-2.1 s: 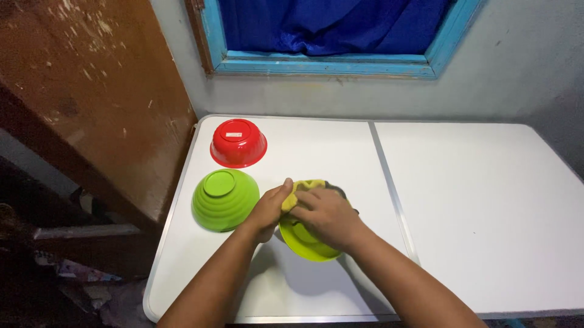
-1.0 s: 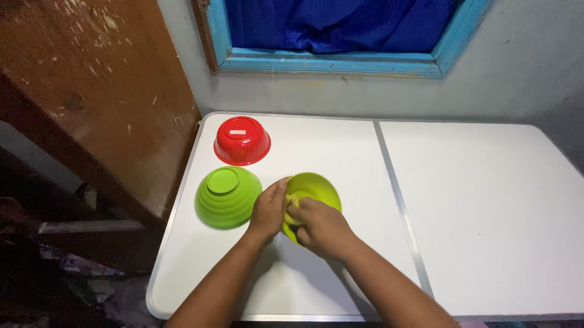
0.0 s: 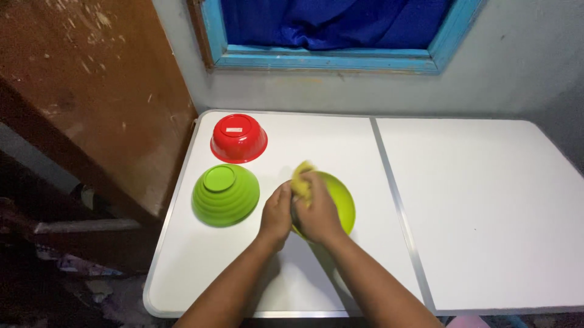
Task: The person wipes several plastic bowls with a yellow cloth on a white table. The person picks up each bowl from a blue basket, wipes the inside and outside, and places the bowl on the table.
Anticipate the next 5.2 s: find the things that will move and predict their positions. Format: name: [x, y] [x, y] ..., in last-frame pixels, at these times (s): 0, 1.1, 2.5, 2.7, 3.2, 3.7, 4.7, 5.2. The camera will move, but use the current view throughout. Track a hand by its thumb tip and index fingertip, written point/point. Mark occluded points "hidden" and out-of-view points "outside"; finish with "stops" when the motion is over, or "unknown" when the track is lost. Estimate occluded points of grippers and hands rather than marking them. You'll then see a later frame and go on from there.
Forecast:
smooth lime-green bowl: [323, 207] [325, 199] [322, 171] [332, 175] [322, 186] [314, 190] [309, 190] [310, 187]
yellow cloth with dark trim: [302, 184] [322, 177] [340, 176] [341, 174] [353, 153] [353, 179] [348, 193] [315, 190]
left hand: [285, 181]/[299, 179] [309, 190]/[316, 195] [300, 180]/[308, 183] [314, 185]/[316, 191] [297, 184]/[310, 187] [282, 179]/[295, 180] [276, 176]/[286, 180] [280, 175]/[291, 180]
right hand: [296, 198]/[301, 175] [300, 202]/[306, 181] [317, 204]/[315, 183] [314, 198]/[313, 183] [348, 165]/[355, 149] [352, 189]/[353, 183] [353, 179]/[351, 179] [301, 218]/[296, 210]

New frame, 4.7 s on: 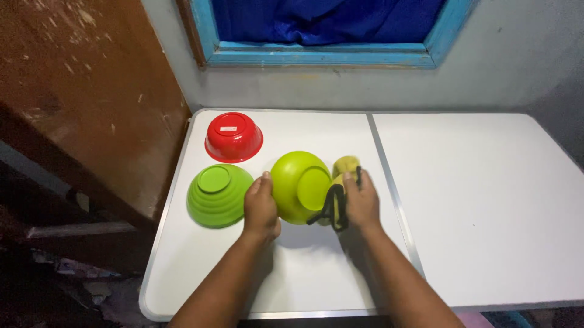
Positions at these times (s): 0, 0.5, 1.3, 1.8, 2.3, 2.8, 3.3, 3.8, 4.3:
smooth lime-green bowl: [301, 187] [302, 185] [303, 200] [303, 200] [294, 186] [301, 206] [292, 169] [316, 178] [336, 188]
yellow cloth with dark trim: [340, 190] [306, 188] [321, 181] [324, 180] [293, 196] [291, 175] [324, 215] [316, 202] [316, 170]
left hand: [266, 174]/[277, 178] [270, 173]/[282, 178] [274, 179]/[285, 184] [273, 178]/[285, 183] [255, 173]/[267, 177] [285, 184]/[295, 194] [242, 160]/[256, 160] [286, 162]/[285, 156] [294, 174]/[301, 160]
right hand: [345, 175]/[343, 175] [291, 217]/[286, 209] [318, 198]/[313, 186] [327, 190]/[325, 181] [294, 212]/[290, 196] [285, 197]/[288, 171] [331, 172]/[321, 183] [316, 215]/[314, 194] [312, 185]/[321, 153]

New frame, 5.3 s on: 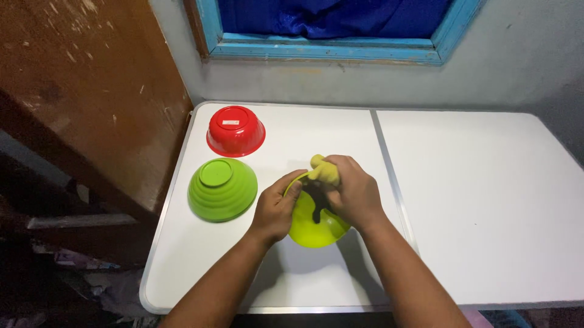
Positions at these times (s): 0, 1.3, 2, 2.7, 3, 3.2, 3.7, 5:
smooth lime-green bowl: [317, 211] [293, 174] [254, 171] [211, 172] [209, 176] [214, 178] stops
yellow cloth with dark trim: [320, 179] [354, 185] [299, 188] [251, 206] [252, 208] [262, 204] [328, 171] outside
left hand: [299, 180]/[307, 168] [261, 154]/[275, 154] [193, 149]/[217, 141] [195, 165]/[188, 159] [193, 164]/[186, 163] [194, 163]/[185, 162] [297, 163]/[282, 138] outside
right hand: [320, 180]/[324, 163] [362, 180]/[358, 180] [295, 179]/[291, 153] [228, 174]/[243, 162] [227, 177]/[240, 167] [239, 174]/[254, 167] [339, 181]/[325, 155] outside

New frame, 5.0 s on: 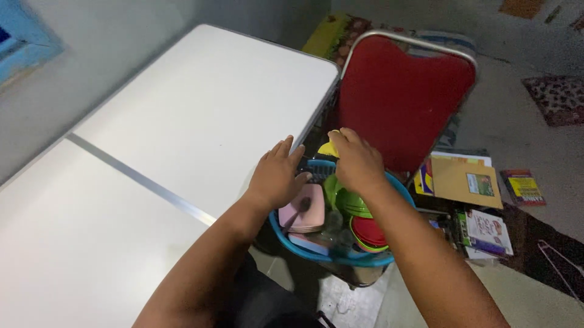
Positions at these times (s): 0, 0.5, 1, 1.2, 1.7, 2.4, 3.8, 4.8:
yellow cloth with dark trim: [328, 150] [347, 167] [351, 206] [350, 208] [356, 194] [341, 158] [2, 274] [66, 292]
small fluted green bowl: [332, 188] [332, 188] [332, 188] [332, 188] [335, 181] [312, 184] [138, 235] [140, 235]
left hand: [309, 176]/[302, 147] [331, 192]/[329, 178] [337, 207]/[338, 188] [335, 209]/[338, 192] [341, 178]/[335, 172] [299, 158]/[300, 149] outside outside
right hand: [339, 161]/[331, 134] [354, 174]/[349, 157] [337, 181]/[347, 194] [343, 184]/[347, 192] [354, 174]/[356, 181] [346, 154]/[357, 137] [9, 291]/[7, 264] [85, 290]/[58, 296]

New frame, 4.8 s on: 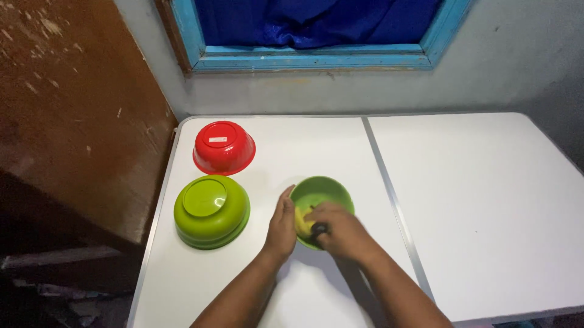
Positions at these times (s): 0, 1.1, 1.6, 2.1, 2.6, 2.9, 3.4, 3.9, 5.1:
yellow cloth with dark trim: [309, 223] [296, 207] [306, 207] [297, 221] [287, 217] [302, 195] [292, 201] [306, 195] [302, 200]
small fluted green bowl: [321, 210] [316, 205] [310, 222] [311, 206] [305, 207] [302, 207] [310, 206] [303, 215] [315, 206]
left hand: [283, 194]/[293, 184] [282, 188]/[302, 201] [296, 197]/[302, 192] [279, 181]/[293, 173] [276, 182]/[291, 179] [264, 188]/[275, 179] [273, 192]/[283, 180] [273, 192]/[287, 180] [281, 193]/[288, 179]
right hand: [318, 235]/[305, 221] [302, 240]/[300, 224] [315, 221]/[310, 216] [303, 242]/[306, 228] [283, 232]/[279, 216] [314, 191]/[318, 180] [290, 218]/[289, 190] [310, 204]/[312, 181] [287, 195]/[305, 179]

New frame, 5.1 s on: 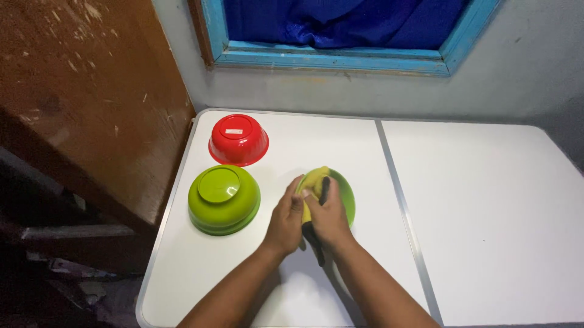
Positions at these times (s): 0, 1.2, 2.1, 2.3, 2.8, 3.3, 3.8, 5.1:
yellow cloth with dark trim: [314, 196] [309, 205] [367, 166] [337, 182] [347, 170] [344, 158] [341, 167] [352, 181]
small fluted green bowl: [327, 202] [327, 214] [330, 203] [320, 208] [329, 198] [327, 192] [329, 198] [318, 172]
left hand: [296, 187]/[302, 174] [294, 188]/[308, 188] [301, 182]/[306, 196] [296, 174]/[303, 188] [304, 184]/[316, 192] [302, 178]/[314, 187] [307, 180]/[318, 188] [286, 167]/[300, 160]
right hand: [301, 190]/[318, 176] [307, 215]/[305, 193] [361, 181]/[369, 159] [326, 206]/[330, 168] [348, 174]/[349, 154] [346, 171]/[348, 145] [346, 183]/[347, 163] [349, 167]/[370, 168]

